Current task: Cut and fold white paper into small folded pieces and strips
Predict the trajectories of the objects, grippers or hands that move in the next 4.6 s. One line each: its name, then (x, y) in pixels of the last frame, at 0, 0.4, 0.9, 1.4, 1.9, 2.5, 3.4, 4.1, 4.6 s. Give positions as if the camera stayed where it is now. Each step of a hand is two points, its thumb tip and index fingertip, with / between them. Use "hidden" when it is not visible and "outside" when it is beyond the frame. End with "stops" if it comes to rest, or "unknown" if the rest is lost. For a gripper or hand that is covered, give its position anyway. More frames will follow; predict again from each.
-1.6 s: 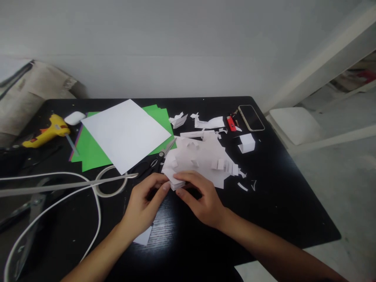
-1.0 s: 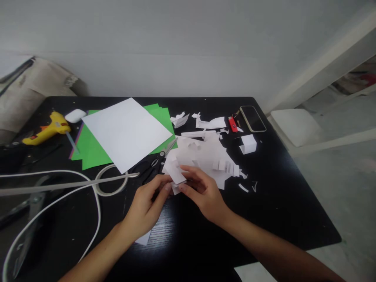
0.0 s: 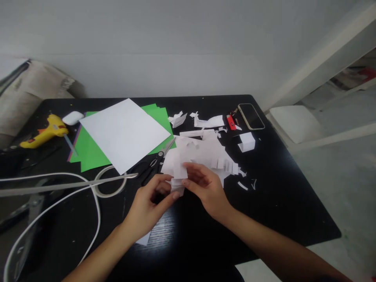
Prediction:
folded white paper strip: (179, 172) (179, 174) (178, 176) (179, 176) (178, 175) (176, 173) (177, 172) (177, 179) (175, 182)
left hand: (176, 192)/(173, 181) (175, 190)/(173, 180) (175, 190)/(173, 178) (174, 192)/(171, 183) (174, 190)/(173, 190) (169, 187)/(165, 180) (169, 187)/(167, 182) (170, 189)/(174, 189) (172, 189)/(172, 191)
right hand: (181, 181)/(183, 165) (180, 181)/(185, 163) (181, 179)/(185, 163) (183, 174)/(185, 164) (182, 177)/(185, 166) (181, 181)/(186, 161) (177, 184)/(177, 177) (174, 190)/(178, 187) (173, 199)/(176, 189)

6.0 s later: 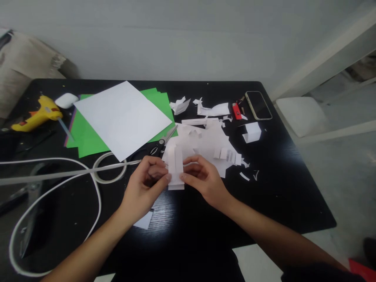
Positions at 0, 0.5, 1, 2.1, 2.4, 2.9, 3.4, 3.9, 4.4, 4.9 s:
folded white paper strip: (176, 168) (172, 165) (175, 168) (175, 163) (171, 161) (168, 165) (171, 174) (179, 168) (179, 166) (182, 169)
left hand: (170, 174)/(166, 169) (166, 171)/(170, 165) (172, 178)/(172, 167) (171, 178)/(164, 164) (167, 174)/(164, 166) (171, 174)/(172, 175) (170, 174)/(174, 173) (172, 177)/(174, 174) (172, 175)/(169, 169) (169, 173)/(168, 165)
right hand: (178, 178)/(183, 165) (175, 191)/(175, 167) (178, 181)/(179, 169) (177, 180)/(181, 174) (175, 186)/(178, 162) (176, 181)/(180, 163) (177, 176)/(180, 172) (178, 178)/(180, 174) (177, 177)/(184, 165) (176, 181)/(179, 174)

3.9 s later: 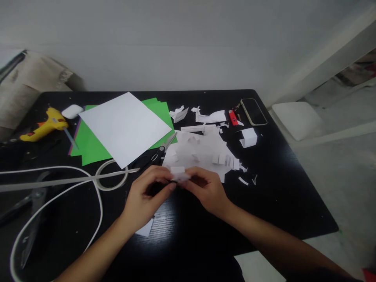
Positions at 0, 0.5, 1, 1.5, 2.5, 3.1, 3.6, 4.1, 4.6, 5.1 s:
folded white paper strip: (179, 174) (178, 172) (182, 174) (185, 182) (183, 184) (176, 188) (175, 188) (173, 189) (175, 179) (174, 174)
left hand: (172, 183)/(174, 180) (172, 181)/(170, 175) (169, 179)/(168, 172) (174, 184)/(177, 179) (176, 188)/(180, 168) (171, 179)/(172, 175) (170, 178)/(171, 177) (167, 177)/(169, 177) (169, 183)/(173, 180) (172, 182)/(169, 185)
right hand: (178, 184)/(180, 180) (177, 182)/(184, 170) (176, 186)/(179, 180) (179, 181)/(180, 177) (179, 180)/(180, 173) (179, 180)/(179, 180) (181, 180)/(177, 179) (180, 188)/(175, 181) (179, 184)/(180, 180) (181, 180)/(183, 173)

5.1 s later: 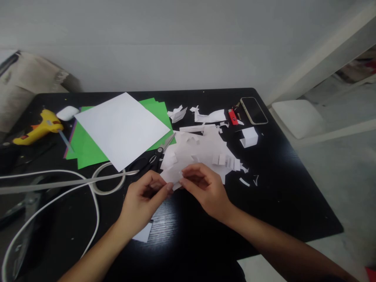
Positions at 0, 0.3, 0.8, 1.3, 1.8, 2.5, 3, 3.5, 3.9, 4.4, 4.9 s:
folded white paper strip: (172, 176) (170, 183) (172, 185) (173, 185) (174, 185) (172, 187) (174, 185) (174, 186) (174, 186) (175, 187) (176, 189)
left hand: (171, 185)/(168, 188) (174, 188)/(170, 178) (172, 185)/(169, 185) (169, 182)/(168, 188) (169, 183)/(168, 188) (171, 183)/(170, 182) (169, 180)/(170, 180) (167, 184)/(168, 176) (166, 184)/(170, 180) (169, 185)/(170, 184) (170, 185)/(170, 185)
right hand: (179, 182)/(182, 175) (180, 183)/(179, 177) (176, 191)/(175, 178) (176, 188)/(176, 177) (175, 191)/(175, 178) (175, 189)/(175, 179) (175, 192)/(179, 172) (176, 187)/(178, 179) (178, 187)/(182, 179) (179, 185)/(178, 183) (178, 186)/(179, 183)

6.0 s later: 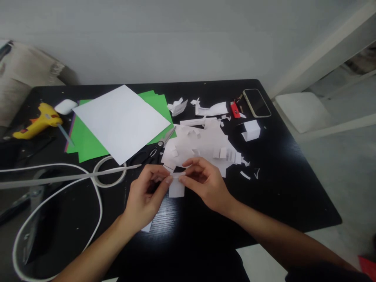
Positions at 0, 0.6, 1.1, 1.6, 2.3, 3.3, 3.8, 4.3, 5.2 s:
folded white paper strip: (177, 183) (180, 174) (174, 182) (184, 162) (198, 146) (196, 144) (196, 146) (198, 148) (201, 152)
black-handled scissors: (157, 147) (157, 147) (157, 147) (157, 148) (156, 145) (175, 167) (175, 167) (174, 168) (169, 168)
left hand: (169, 179)/(168, 175) (174, 179)/(173, 171) (170, 174)/(171, 179) (150, 162)/(146, 154) (152, 164)/(145, 159) (168, 182)/(164, 171) (165, 180)/(163, 177) (165, 180)/(163, 175) (160, 177)/(158, 170)
right hand: (178, 180)/(182, 167) (179, 174)/(185, 164) (173, 183)/(176, 179) (185, 164)/(186, 159) (201, 150)/(205, 146) (197, 154)/(203, 148) (198, 154)/(204, 148) (198, 155)/(204, 149) (203, 159)/(208, 151)

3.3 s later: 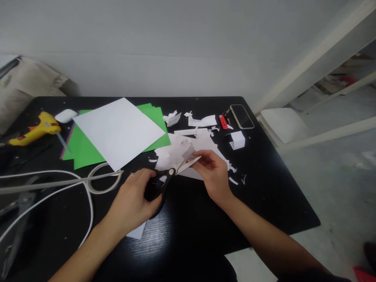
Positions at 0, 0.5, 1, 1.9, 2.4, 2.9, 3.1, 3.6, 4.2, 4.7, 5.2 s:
folded white paper strip: (187, 151) (188, 153) (189, 155) (191, 158) (188, 157) (188, 156) (188, 157) (190, 160) (182, 169) (175, 176) (170, 184)
black-handled scissors: (169, 174) (168, 174) (168, 174) (163, 175) (163, 175) (163, 175) (163, 175) (152, 159) (156, 161) stops
left hand: (161, 188)/(158, 178) (159, 186)/(157, 183) (159, 186)/(156, 181) (153, 184)/(152, 176) (155, 185)/(154, 178) (155, 185)/(154, 181) (155, 186)/(153, 183) (153, 174)/(146, 175) (147, 173)/(143, 168) (154, 177)/(155, 170) (163, 191)/(167, 176)
right hand: (188, 161)/(194, 155) (190, 161)/(195, 155) (189, 161)/(195, 156) (193, 164)/(197, 157) (190, 166)/(195, 158) (189, 166)/(196, 160) (189, 165)/(196, 159) (186, 167)/(195, 156) (184, 169)/(188, 164) (177, 178)/(182, 173) (171, 184)/(172, 179)

